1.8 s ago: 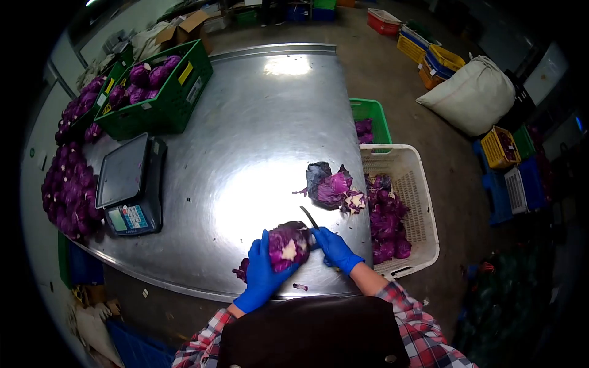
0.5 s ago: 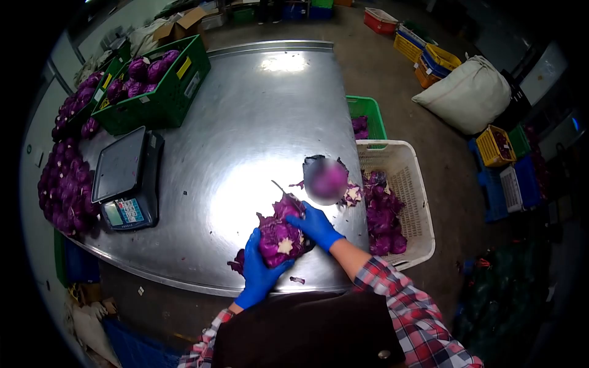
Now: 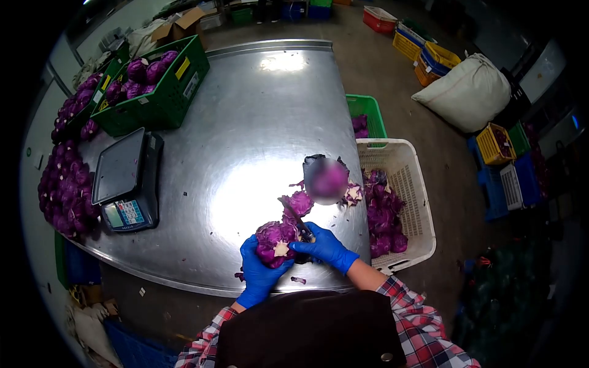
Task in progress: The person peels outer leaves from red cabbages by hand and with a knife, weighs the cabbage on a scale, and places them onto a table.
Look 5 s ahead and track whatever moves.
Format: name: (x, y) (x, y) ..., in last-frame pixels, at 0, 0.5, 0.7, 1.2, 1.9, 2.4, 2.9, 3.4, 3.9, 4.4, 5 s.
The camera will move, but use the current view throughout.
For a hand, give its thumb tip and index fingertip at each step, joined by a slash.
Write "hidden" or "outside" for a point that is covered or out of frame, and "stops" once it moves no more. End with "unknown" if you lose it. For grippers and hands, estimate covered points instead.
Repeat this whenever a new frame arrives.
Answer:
red cabbage: (275, 244) (253, 248) (278, 232) (301, 244) (299, 240) (300, 251) (300, 255) (287, 261) (273, 255) (251, 243) (272, 243)
curved knife: (299, 223) (305, 228) (339, 219) (335, 220) (329, 221) (329, 222) (326, 251) (332, 230) (374, 199) (340, 198) (355, 199)
pile of dark cabbage leaves: (328, 180) (328, 180) (328, 180) (328, 180) (328, 180) (328, 180) (328, 180) (328, 180) (333, 192) (359, 187) (386, 212)
large purple cabbage leaf: hidden (291, 248) (319, 234) (359, 220) (359, 220) (359, 220) (359, 220) (359, 220) (352, 230) hidden hidden
left hand: (292, 259)/(259, 236) (248, 245)/(240, 227) (282, 239)/(261, 209) (298, 263)/(303, 219) (311, 261)/(290, 223) (299, 262)/(286, 227) (296, 250)/(291, 238) (264, 241)/(288, 235) (254, 234)/(287, 231) (243, 244)/(261, 226) (243, 229)/(272, 228)
right hand: (291, 244)/(298, 227) (296, 243)/(297, 233) (326, 230)/(327, 221) (318, 238)/(316, 224) (317, 237)/(322, 225) (327, 233)/(325, 226) (311, 260)/(320, 242) (325, 248)/(322, 248) (358, 204)/(360, 195) (325, 208)/(327, 206) (337, 225)/(335, 210)

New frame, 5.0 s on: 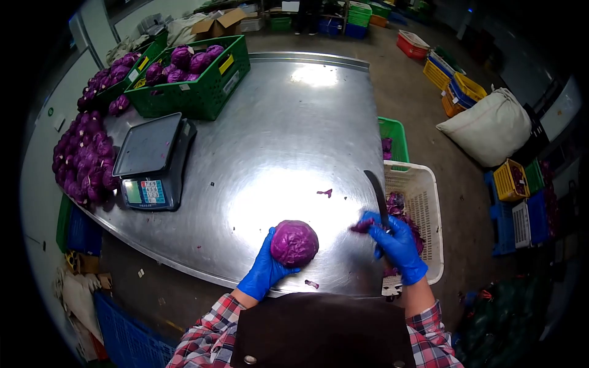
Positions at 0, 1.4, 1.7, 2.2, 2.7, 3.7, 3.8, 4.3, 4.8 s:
red cabbage: (294, 244) (319, 235) (316, 235) (317, 235) (303, 238) (314, 244) (317, 243) (319, 248) (325, 246)
curved knife: (383, 210) (348, 212) (330, 225) (337, 227) (344, 228) hidden hidden hidden hidden
bunch of torn cabbage leaves: hidden hidden hidden hidden (340, 237) (341, 273) stops
left hand: (270, 226)/(297, 229) (329, 251)/(302, 210) (328, 254)/(297, 214) (330, 252)/(296, 215) (308, 257)/(286, 216) (315, 262)/(309, 219) (317, 261)/(309, 218) (324, 266)/(306, 225) (332, 265)/(313, 222)
right hand: (364, 232)/(363, 218) (352, 211)/(347, 212) (332, 238)/(343, 220) (335, 233)/(338, 219) (330, 237)/(334, 224) (354, 231)/(370, 217) (333, 241)/(343, 224) (334, 253)/(335, 239) (334, 250)/(336, 233)

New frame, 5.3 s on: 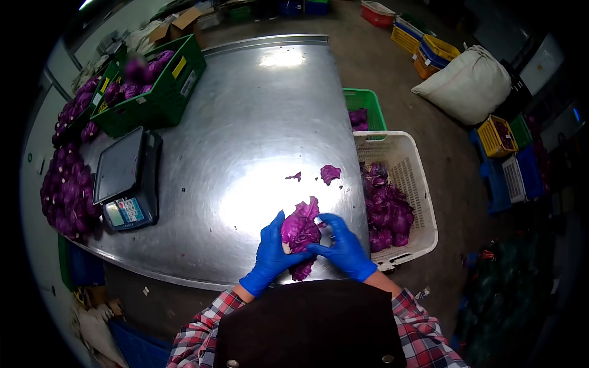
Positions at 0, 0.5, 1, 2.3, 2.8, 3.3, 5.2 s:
red cabbage: (300, 234) (284, 224) (284, 234) (271, 232) (276, 240) (296, 230) (235, 242)
curved knife: hidden hidden (316, 193) hidden hidden hidden (330, 220)
bunch of torn cabbage leaves: (302, 269) (302, 269) (302, 269) (302, 269) (310, 226) (311, 196) (335, 182)
left hand: (307, 254)/(281, 215) (288, 234)/(270, 206) (284, 243)/(275, 207) (282, 249)/(257, 210) (282, 263)/(260, 214) (309, 245)/(278, 208) (240, 236)/(245, 212)
right hand: (316, 237)/(324, 215) (301, 235)/(313, 205) (313, 217)/(313, 206) (282, 239)/(282, 214) (315, 217)/(323, 192) (310, 227)/(308, 215) (321, 205)/(325, 210)

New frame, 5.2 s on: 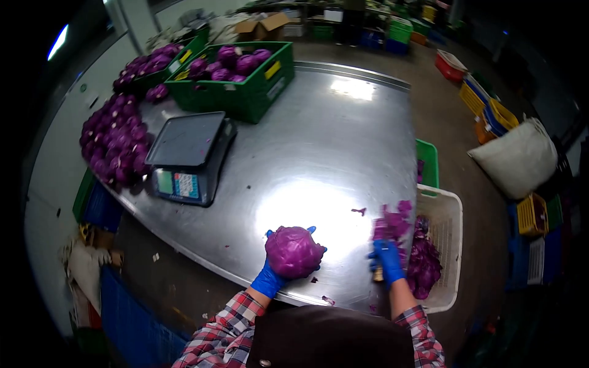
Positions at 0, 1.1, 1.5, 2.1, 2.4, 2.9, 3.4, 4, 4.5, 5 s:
red cabbage: (293, 252) (237, 270) (232, 265) (179, 139) (177, 141) (175, 146) (181, 139) (277, 231) (279, 236) (273, 244)
curved knife: (377, 258) (237, 246) (238, 224) (277, 237) (256, 239) (348, 234) (287, 235) (305, 235) (319, 235) (304, 222)
left hand: (308, 249)/(313, 229) (238, 241)/(246, 251) (226, 232)/(244, 252) (174, 130)/(166, 122) (181, 140)/(159, 126) (202, 208)/(187, 190) (187, 147)/(171, 130) (287, 243)/(278, 207) (284, 250)/(273, 211) (274, 261)/(268, 219)
right hand: (374, 242)/(376, 247) (243, 248)/(234, 236) (230, 228)/(227, 209) (271, 248)/(270, 250) (249, 245)/(252, 249) (336, 241)/(338, 234) (278, 247)/(281, 245) (293, 254)/(297, 244) (314, 236)/(320, 232) (307, 227)/(307, 231)

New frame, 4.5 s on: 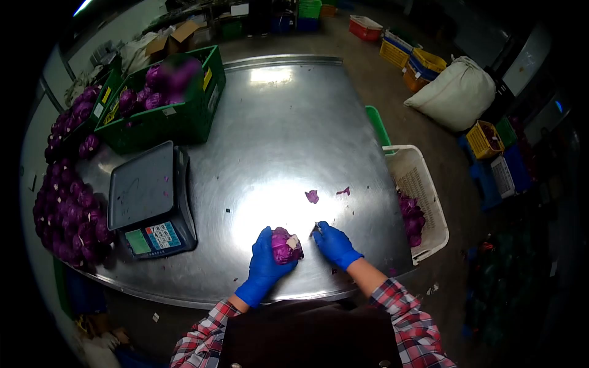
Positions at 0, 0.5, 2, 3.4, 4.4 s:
red cabbage: (284, 247) (282, 257) (252, 260) (259, 261) (277, 296)
curved knife: (318, 229) (298, 223) (285, 238) (291, 264) (294, 255)
cabbage leaf scraps: hidden (294, 233) (282, 255) (282, 249) (282, 249)
left hand: (296, 258)/(268, 225) (291, 272)/(267, 235) (260, 270)/(243, 249) (221, 255)/(256, 241) (283, 275)/(304, 268)
right hand: (315, 232)/(318, 226) (304, 226)/(304, 230) (286, 252)/(287, 239) (276, 276)/(276, 242) (299, 287)/(290, 275)

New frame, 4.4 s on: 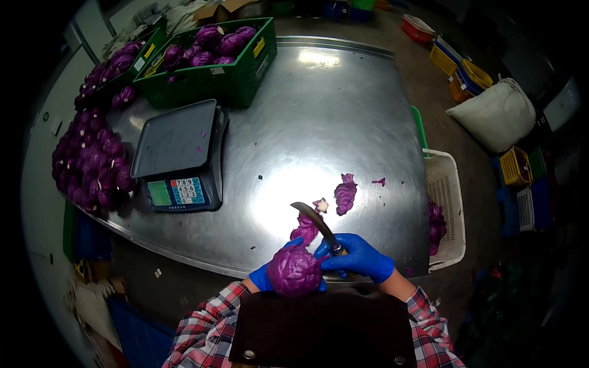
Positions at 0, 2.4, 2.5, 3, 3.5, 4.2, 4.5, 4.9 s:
red cabbage: (294, 271) (169, 59) (162, 56) hidden hidden hidden hidden hidden
curved knife: (324, 231) (277, 225) (269, 229) (294, 212) (468, 230) (438, 331) (471, 326) (485, 332)
cabbage leaf scraps: (306, 227) (306, 227) (306, 227) (325, 237) hidden hidden hidden hidden
curled purple cabbage leaf: (345, 196) (345, 196) (345, 196) (345, 196) (465, 169) hidden hidden hidden
left hand: (307, 250)/(328, 248) (162, 53)/(165, 51) (163, 49)/(165, 47) (207, 70)/(210, 58) (378, 222)/(382, 193) (415, 194)/(416, 181) (446, 225)/(446, 215) (500, 289)/(498, 286)
right hand: (322, 265)/(315, 251) (272, 232)/(270, 230) (264, 241)/(264, 235) (290, 219)/(287, 212) (464, 237)/(464, 225) (438, 330)/(435, 327) (473, 325)/(465, 326) (486, 330)/(483, 331)

